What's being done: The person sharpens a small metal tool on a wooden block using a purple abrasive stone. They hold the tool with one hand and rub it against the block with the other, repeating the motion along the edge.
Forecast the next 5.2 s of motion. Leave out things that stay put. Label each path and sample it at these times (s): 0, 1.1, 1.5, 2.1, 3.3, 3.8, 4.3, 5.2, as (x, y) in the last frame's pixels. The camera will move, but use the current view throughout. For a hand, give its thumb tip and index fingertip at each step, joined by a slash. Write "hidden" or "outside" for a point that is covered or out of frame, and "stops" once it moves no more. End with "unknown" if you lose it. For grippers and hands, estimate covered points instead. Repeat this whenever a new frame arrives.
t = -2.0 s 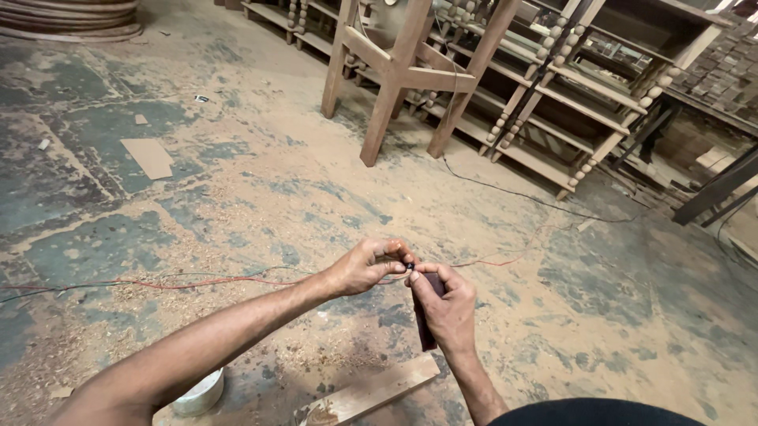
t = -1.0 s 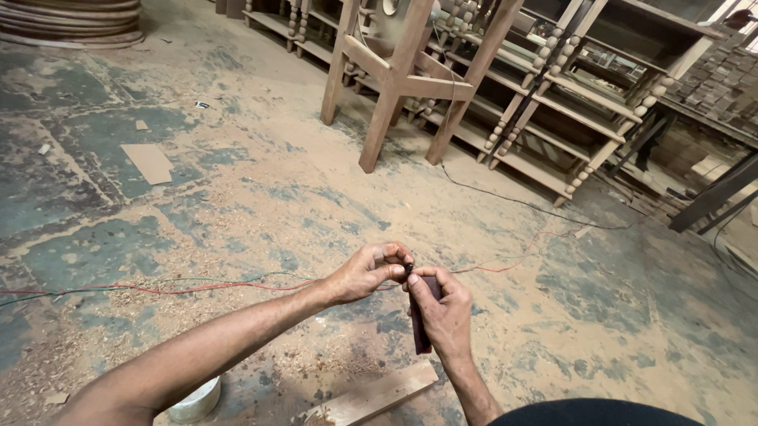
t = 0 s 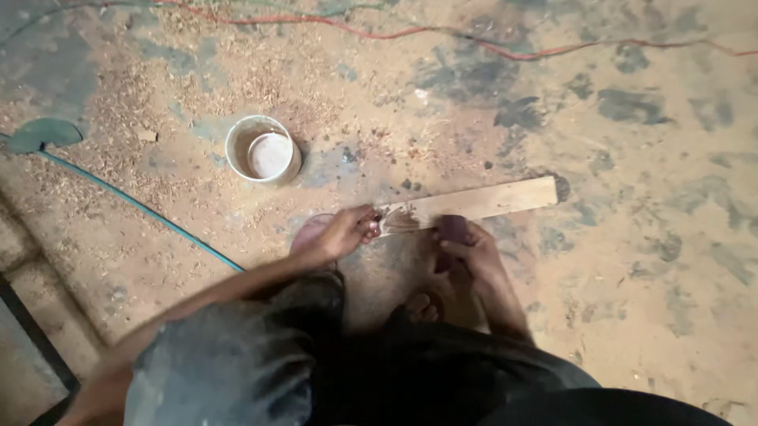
purple abrasive stone: (449, 240) (436, 220) (428, 214) (422, 211) (396, 241) (399, 248) (397, 252) (391, 255)
small dark metal tool bit: (375, 219) (415, 212) (408, 210) (403, 209) (368, 240) (372, 253) stops
left hand: (378, 221)/(378, 224) (414, 226)/(417, 208) (398, 212)/(412, 202) (400, 213)/(411, 203) (361, 244)/(366, 236) (367, 260)/(366, 255) (365, 263)/(367, 250) (372, 258)/(370, 253)
right hand: (447, 246)/(446, 224) (433, 212)/(431, 211) (426, 205)/(424, 197) (418, 200)/(420, 191) (391, 236)/(394, 232) (397, 241)/(395, 241) (392, 248)/(393, 246) (386, 246)/(391, 251)

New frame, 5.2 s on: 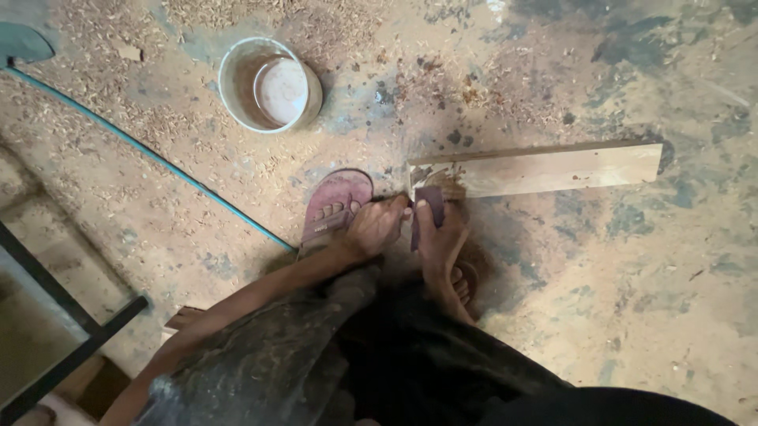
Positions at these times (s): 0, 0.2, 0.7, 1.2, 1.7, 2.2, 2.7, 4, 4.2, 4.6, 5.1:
purple abrasive stone: (428, 212) (429, 211) (430, 209) (557, 279) (503, 291) (432, 208) (426, 208) (447, 209) (438, 207) (438, 218) (434, 214)
small dark metal tool bit: (409, 205) (410, 203) (411, 202) (427, 189) (429, 189) (413, 196) (408, 197) (409, 195) (410, 195) (409, 193) (408, 200)
left hand: (405, 211)/(404, 205) (408, 209)/(404, 204) (405, 210)/(405, 205) (417, 199)/(421, 192) (422, 198)/(426, 189) (410, 204)/(408, 200) (401, 204)/(405, 200) stops
right hand: (423, 202)/(429, 206) (425, 198)/(431, 207) (425, 200)/(427, 207) (560, 269)/(554, 271) (507, 274)/(503, 269) (427, 201)/(424, 207) (422, 196)/(418, 199) (442, 206)/(444, 191) (430, 208)/(433, 201) (437, 209)/(431, 203) (426, 205)/(423, 211)

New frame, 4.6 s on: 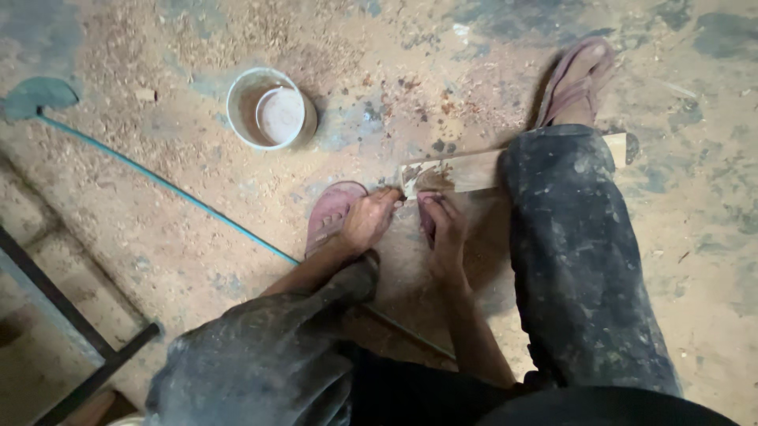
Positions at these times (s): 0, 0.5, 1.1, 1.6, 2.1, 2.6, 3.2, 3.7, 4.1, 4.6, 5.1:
purple abrasive stone: (429, 214) (426, 214) (423, 207) (424, 207) (423, 205) (426, 208) (425, 203) (429, 194) (427, 202) (439, 198) (426, 200)
right hand: (428, 206)/(422, 201) (418, 207)/(415, 213) (412, 200)/(411, 214) (413, 200)/(412, 207) (413, 199)/(413, 199) (415, 200)/(416, 202) (414, 199)/(419, 202) (417, 193)/(434, 197) (413, 193)/(438, 191) (429, 192)/(438, 199) (416, 195)/(426, 204)

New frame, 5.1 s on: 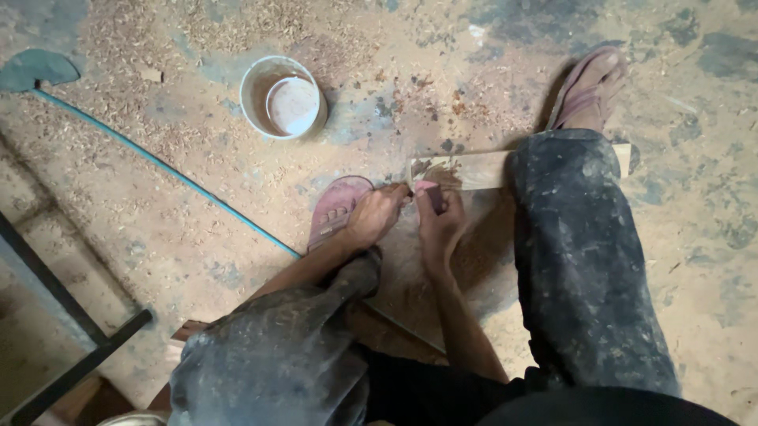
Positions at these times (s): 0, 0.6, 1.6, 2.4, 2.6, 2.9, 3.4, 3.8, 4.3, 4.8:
purple abrasive stone: (431, 198) (433, 192) (433, 192) (433, 190) (432, 188) (432, 194) (432, 193) (450, 192) (439, 185) (435, 188)
right hand: (421, 191)/(430, 201) (421, 188)/(432, 195) (420, 190)/(431, 191) (418, 182)/(428, 191) (421, 184)/(433, 184) (418, 181)/(437, 174) (419, 184)/(434, 178) (436, 187)/(443, 193) (427, 179)/(432, 187) (424, 184)/(428, 189)

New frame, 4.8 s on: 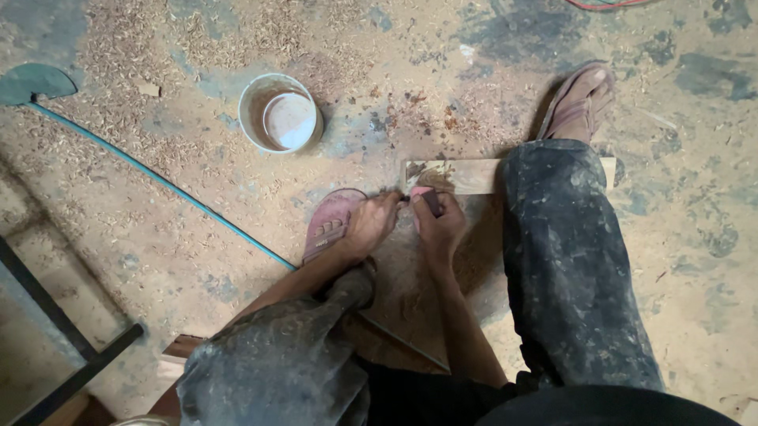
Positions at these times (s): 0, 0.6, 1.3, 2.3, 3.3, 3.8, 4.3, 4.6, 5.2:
purple abrasive stone: (429, 201) (434, 202) (426, 197) (424, 193) (434, 200) (425, 192) (423, 193) (425, 189) (422, 186)
right hand: (418, 197)/(422, 202) (423, 197)/(428, 204) (416, 192)/(423, 198) (411, 186)/(423, 184) (422, 194)/(427, 205) (412, 186)/(416, 188) (411, 186)/(422, 178) (412, 181)/(421, 190) (411, 180)/(422, 176)

